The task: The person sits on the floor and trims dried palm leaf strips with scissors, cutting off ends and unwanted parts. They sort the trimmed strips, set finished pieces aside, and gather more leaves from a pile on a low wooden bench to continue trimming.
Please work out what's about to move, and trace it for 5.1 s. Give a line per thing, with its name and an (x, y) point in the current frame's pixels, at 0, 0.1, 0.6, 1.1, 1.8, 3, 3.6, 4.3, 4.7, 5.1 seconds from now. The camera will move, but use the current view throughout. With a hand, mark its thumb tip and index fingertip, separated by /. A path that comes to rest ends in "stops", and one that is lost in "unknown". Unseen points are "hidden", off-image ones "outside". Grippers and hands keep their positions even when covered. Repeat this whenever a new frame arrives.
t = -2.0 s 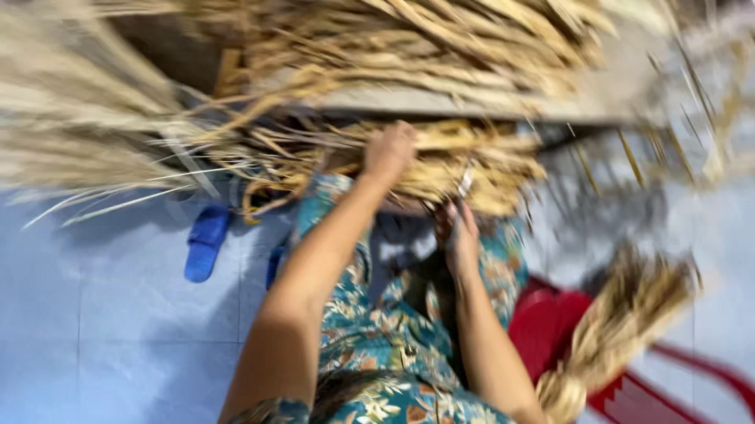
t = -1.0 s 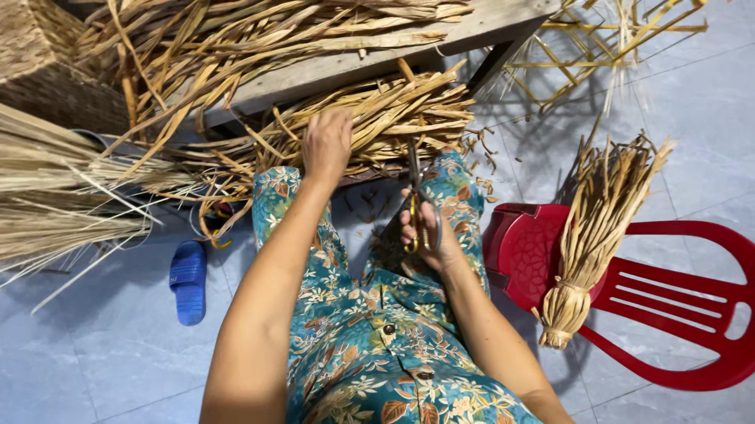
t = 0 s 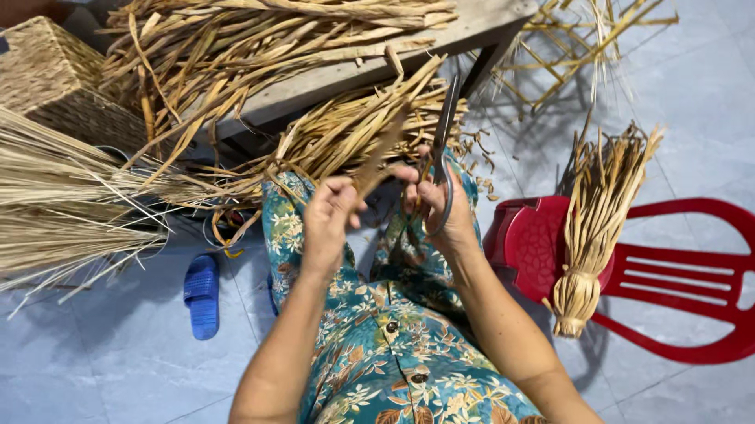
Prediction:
large metal scissors: (438, 159) (440, 157) (455, 177) (474, 185) (441, 220) (450, 206) (430, 221) (446, 200) (443, 202) (436, 215)
small bunch of dried palm leaf strips: (366, 177) (385, 187) (398, 212) (388, 232) (375, 236) (354, 93) (386, 96) (349, 85) (366, 178) (359, 178)
left hand: (353, 190)/(356, 186) (365, 207)/(369, 204) (394, 228)/(405, 223) (382, 245)/(393, 225) (367, 245)/(382, 232) (370, 76)/(370, 86) (397, 107)/(385, 103) (361, 88)/(362, 73) (375, 169)/(388, 164) (369, 158)/(377, 151)
right hand: (423, 186)/(424, 151) (424, 189)/(425, 154) (424, 215)/(438, 171) (446, 218)/(456, 174) (445, 268)/(433, 219) (436, 218)/(437, 204) (414, 233)/(417, 217) (433, 209)/(434, 197) (422, 218)/(434, 189) (407, 247)/(429, 194)

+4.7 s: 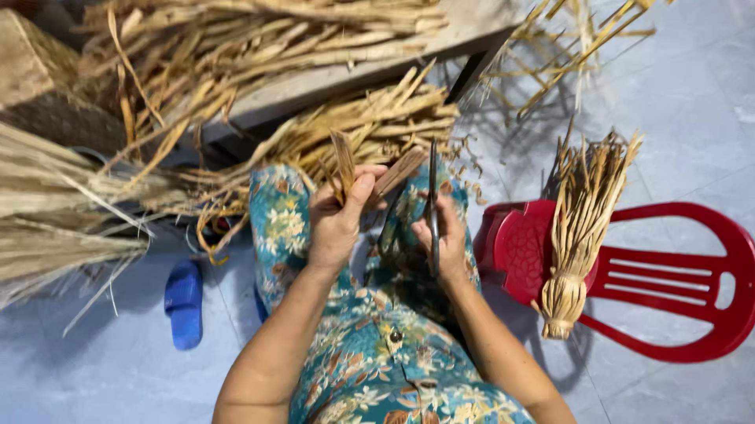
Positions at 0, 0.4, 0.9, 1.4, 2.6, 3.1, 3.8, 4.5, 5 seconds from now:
large metal scissors: (433, 206) (428, 220) (413, 226) (407, 220) (425, 216) (445, 206) (440, 200) (472, 207) (477, 219)
small bunch of dried palm leaf strips: (357, 183) (350, 182) (376, 210) (364, 208) (380, 217) (378, 120) (365, 119) (375, 235) (388, 245)
left hand: (367, 174)/(379, 169) (361, 162)/(369, 155) (403, 216)/(378, 190) (381, 203)/(387, 199) (390, 201)/(400, 208) (390, 120)/(393, 109) (379, 122)/(374, 108) (391, 236)/(397, 228) (413, 239)/(405, 223)
right hand: (413, 222)/(425, 194) (400, 252)/(421, 198) (387, 249)/(413, 205) (380, 257)/(409, 204) (399, 244)/(412, 215) (427, 210)/(433, 201) (423, 206)/(428, 196) (426, 229)/(451, 193) (426, 242)/(450, 205)

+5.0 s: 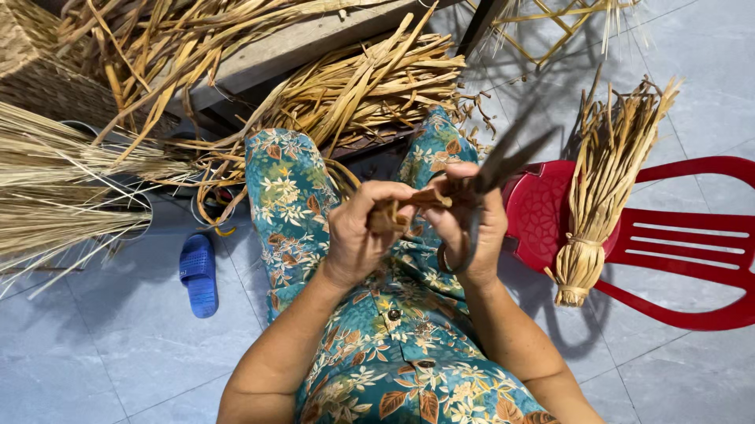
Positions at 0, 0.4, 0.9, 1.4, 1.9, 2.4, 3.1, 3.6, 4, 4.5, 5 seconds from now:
large metal scissors: (484, 183) (491, 183) (489, 192) (477, 199) (423, 182) (414, 187) (443, 168) (446, 169) (444, 172) (437, 172) (438, 167)
small bunch of dried palm leaf strips: (389, 212) (389, 213) (393, 206) (394, 210) (360, 180) (361, 171) (361, 157) (353, 85) (358, 95) (356, 100) (351, 104)
left hand: (415, 205)/(406, 189) (411, 205)/(404, 188) (415, 207)/(412, 189) (419, 208)/(416, 204) (382, 168)/(383, 164) (384, 167)/(384, 169) (369, 137)/(375, 138) (375, 58)/(368, 59) (372, 90)/(359, 78) (370, 88)/(360, 79) (364, 97)/(353, 87)
right hand: (429, 208)/(455, 168) (432, 211)/(457, 173) (429, 207)/(462, 173) (427, 212)/(450, 182) (392, 221)/(423, 161) (389, 223)/(418, 172) (416, 186)/(429, 168) (427, 179)/(431, 168) (424, 180)/(430, 169) (418, 179)/(424, 167) (419, 175)/(424, 164)

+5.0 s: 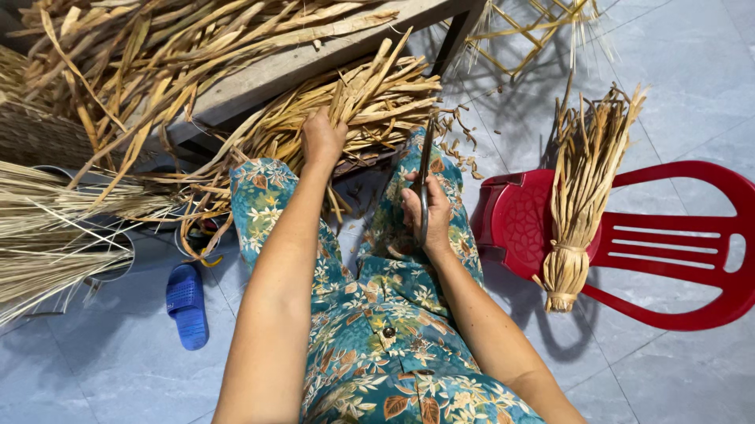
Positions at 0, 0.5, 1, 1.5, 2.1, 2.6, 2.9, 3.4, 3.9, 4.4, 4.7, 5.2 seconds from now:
large metal scissors: (422, 183) (424, 179) (442, 170) (417, 190) (413, 207) (410, 203) (416, 205) (424, 185) (421, 189) (457, 173) (463, 165) (448, 171)
small bunch of dried palm leaf strips: (333, 124) (326, 167) (364, 222) (363, 188) (340, 191) (334, 191) (338, 189) (322, 132) (354, 111) (351, 195) (370, 217) (377, 198)
left hand: (344, 116)/(333, 107) (350, 157)/(351, 153) (379, 218)/(383, 212) (381, 173)/(381, 171) (364, 192)/(368, 171) (371, 199)/(352, 138) (370, 202)/(365, 165) (342, 113)/(341, 118) (361, 117)/(350, 102) (361, 193)/(353, 194) (374, 220)/(374, 207) (404, 210)/(410, 191)
right hand: (404, 191)/(408, 180) (403, 191)/(409, 175) (415, 195)/(420, 172) (392, 214)/(398, 183) (409, 241)/(398, 200) (409, 241)/(402, 206) (412, 235)/(405, 207) (411, 199)/(408, 185) (407, 200)/(406, 187) (426, 194)/(441, 166) (425, 189)/(443, 159) (407, 208)/(428, 165)

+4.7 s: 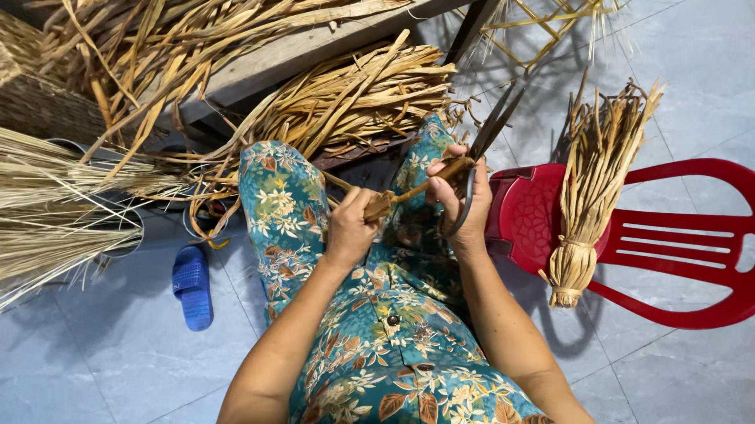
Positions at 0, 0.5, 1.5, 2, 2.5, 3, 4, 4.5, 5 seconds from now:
large metal scissors: (474, 155) (459, 160) (406, 185) (409, 188) (443, 166) (440, 178) (485, 162) (481, 163) (420, 179)
small bunch of dried palm leaf strips: (377, 205) (387, 185) (354, 170) (360, 167) (328, 125) (358, 115) (356, 191) (380, 201) (357, 184)
left hand: (382, 209)/(382, 195) (414, 197)/(420, 179) (379, 168)/(379, 156) (389, 165)/(387, 161) (332, 100)/(341, 105) (365, 81)/(355, 70) (381, 197)/(379, 195) (406, 209)/(400, 190) (386, 180)/(387, 168)
right hand: (434, 179)/(454, 149) (416, 196)/(439, 153) (384, 224)/(407, 167) (386, 217)/(400, 178) (424, 174)/(428, 163) (424, 185)/(426, 174) (439, 187)/(461, 150) (425, 193)/(452, 156) (393, 213)/(414, 161)

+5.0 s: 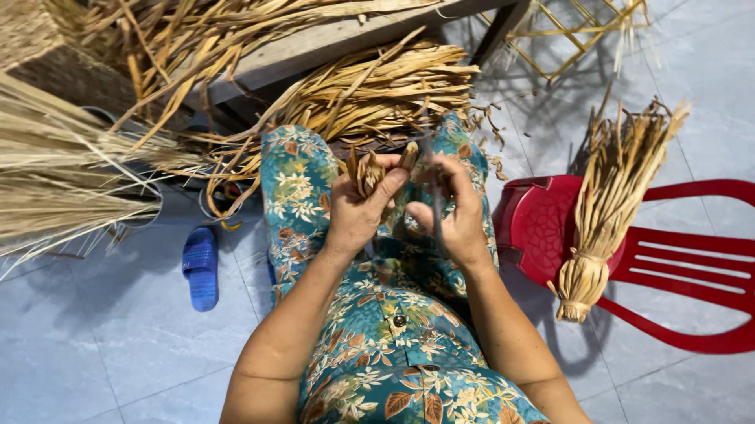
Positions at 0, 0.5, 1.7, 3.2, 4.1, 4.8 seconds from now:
large metal scissors: (434, 177) (417, 181) (540, 155) (607, 138) (479, 204) (483, 217)
small bunch of dried palm leaf strips: (372, 177) (365, 171) (508, 163) (325, 190) (416, 189) (422, 185)
left hand: (401, 175)/(403, 163) (396, 168)/(399, 165) (455, 215)/(459, 230) (315, 164)/(334, 143) (403, 176)/(413, 191) (423, 183)/(420, 178)
right hand: (405, 208)/(430, 159) (393, 215)/(418, 169) (486, 169)/(514, 140) (581, 146)/(586, 129) (467, 242)/(481, 194) (473, 250)/(485, 213)

